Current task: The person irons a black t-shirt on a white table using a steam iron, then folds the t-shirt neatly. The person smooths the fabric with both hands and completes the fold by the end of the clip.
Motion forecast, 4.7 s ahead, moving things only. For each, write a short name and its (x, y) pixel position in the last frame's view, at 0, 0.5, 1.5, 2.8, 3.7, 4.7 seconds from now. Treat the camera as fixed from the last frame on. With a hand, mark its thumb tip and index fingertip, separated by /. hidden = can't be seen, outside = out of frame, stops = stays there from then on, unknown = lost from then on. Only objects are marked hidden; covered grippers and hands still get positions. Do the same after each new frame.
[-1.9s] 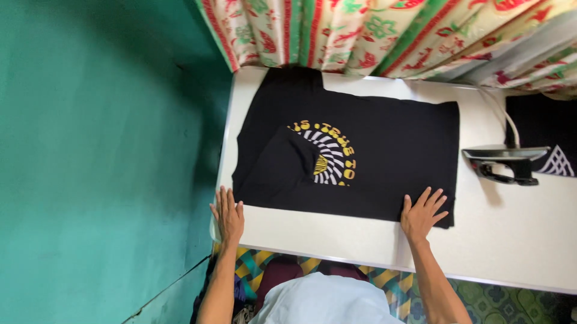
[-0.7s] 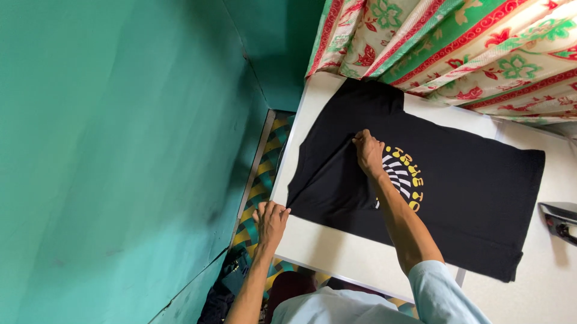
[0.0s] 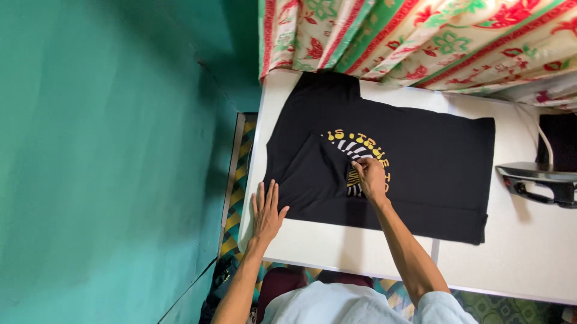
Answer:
left hand: (288, 205)/(278, 184) (288, 206)/(282, 182) (269, 205)/(266, 206) (287, 204)/(276, 181) (294, 188)/(291, 164) (320, 155)/(322, 134)
right hand: (350, 162)/(356, 162) (354, 154)/(357, 153) (313, 132)/(315, 129) (303, 177)/(304, 156) (306, 180)/(309, 158) (328, 165)/(340, 143)

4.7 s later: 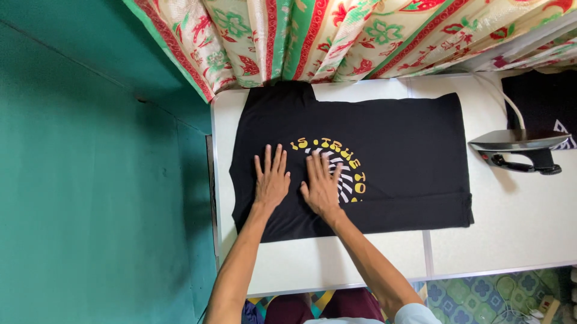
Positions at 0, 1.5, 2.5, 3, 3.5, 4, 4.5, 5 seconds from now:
black t-shirt with yellow lettering and spiral print: (350, 166) (348, 168) (348, 168) (348, 168) (343, 168) (341, 169) (339, 172) (337, 172)
left hand: (289, 173)/(286, 151) (274, 213)/(270, 196) (279, 212)/(270, 193) (288, 217)/(282, 201) (311, 232)/(289, 219) (308, 231)/(285, 217) (363, 227)/(356, 211) (385, 229)/(388, 210)
right hand: (300, 181)/(306, 156) (350, 215)/(369, 193) (425, 215)/(444, 202) (450, 233)/(461, 224) (443, 227)/(446, 227) (451, 228)/(453, 228) (407, 219)/(409, 205) (393, 225)/(395, 206)

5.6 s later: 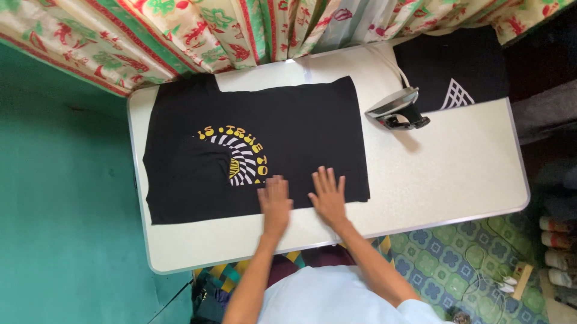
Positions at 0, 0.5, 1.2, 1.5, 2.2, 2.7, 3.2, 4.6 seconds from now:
left hand: (292, 200)/(285, 179) (195, 218)/(173, 211) (172, 223)/(158, 211) (167, 216)/(162, 215) (168, 216)/(166, 208) (184, 205)/(170, 190) stops
right hand: (307, 193)/(313, 173) (332, 185)/(343, 166) (313, 183)/(328, 165) (218, 206)/(212, 186) (209, 202)/(204, 181) (213, 184)/(211, 163) (200, 155)/(198, 145) (183, 176)/(186, 172)

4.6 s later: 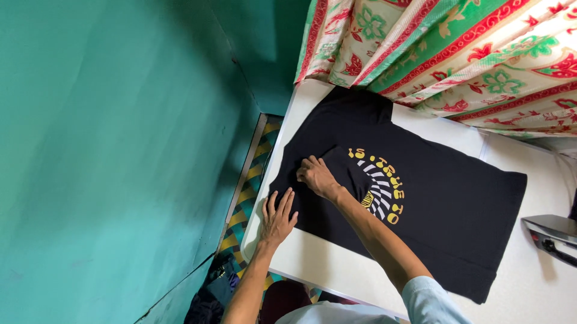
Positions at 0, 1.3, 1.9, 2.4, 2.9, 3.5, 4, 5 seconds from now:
left hand: (297, 211)/(295, 192) (301, 215)/(298, 193) (321, 191)/(320, 174) (341, 181)/(339, 158) (352, 209)/(347, 174) (332, 183)/(337, 163) (335, 168)/(344, 148) (304, 210)/(305, 188)
right hand: (297, 179)/(300, 176) (321, 179)/(327, 157) (380, 179)/(390, 169) (364, 178)/(373, 179) (366, 179)/(372, 180) (338, 192)/(356, 173) (333, 194)/(347, 172) (303, 210)/(311, 187)

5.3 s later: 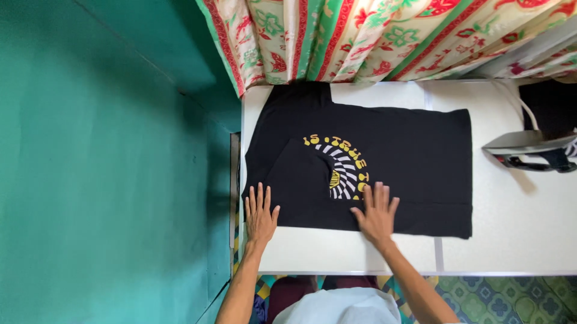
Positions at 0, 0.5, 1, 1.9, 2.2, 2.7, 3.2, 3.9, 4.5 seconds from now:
left hand: (279, 206)/(269, 186) (298, 210)/(289, 188) (258, 214)/(251, 194) (331, 221)/(322, 201) (338, 225)/(328, 206) (354, 235)/(339, 216) (354, 234)/(339, 214) (412, 229)/(419, 212) (367, 218)/(360, 197)
right hand: (352, 208)/(366, 184) (332, 209)/(345, 188) (426, 218)/(449, 206) (433, 235)/(448, 215) (459, 248)/(466, 244) (449, 244)/(457, 245) (460, 241)/(462, 240) (449, 236)/(454, 225) (430, 221)/(446, 202)

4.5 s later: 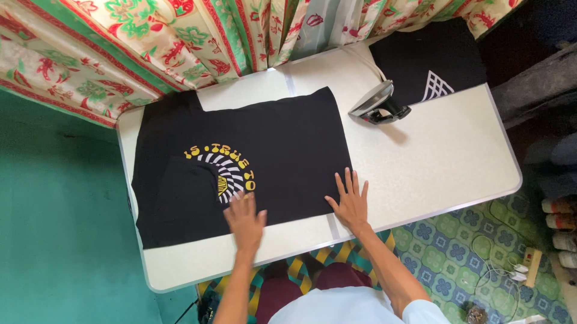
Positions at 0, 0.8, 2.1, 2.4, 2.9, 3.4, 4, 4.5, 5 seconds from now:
left hand: (265, 211)/(251, 193) (328, 213)/(326, 191) (278, 204)/(266, 187) (320, 210)/(316, 188) (286, 202)/(274, 184) (264, 217)/(251, 197) (286, 220)/(278, 201) (184, 241)/(166, 229) (196, 230)/(187, 214)
right hand: (324, 196)/(335, 173) (327, 197)/(337, 173) (326, 196)/(336, 173) (326, 196)/(337, 173) (326, 196)/(336, 174) (325, 197)/(336, 175) (310, 205)/(314, 182) (315, 191)/(332, 173) (196, 235)/(187, 219)

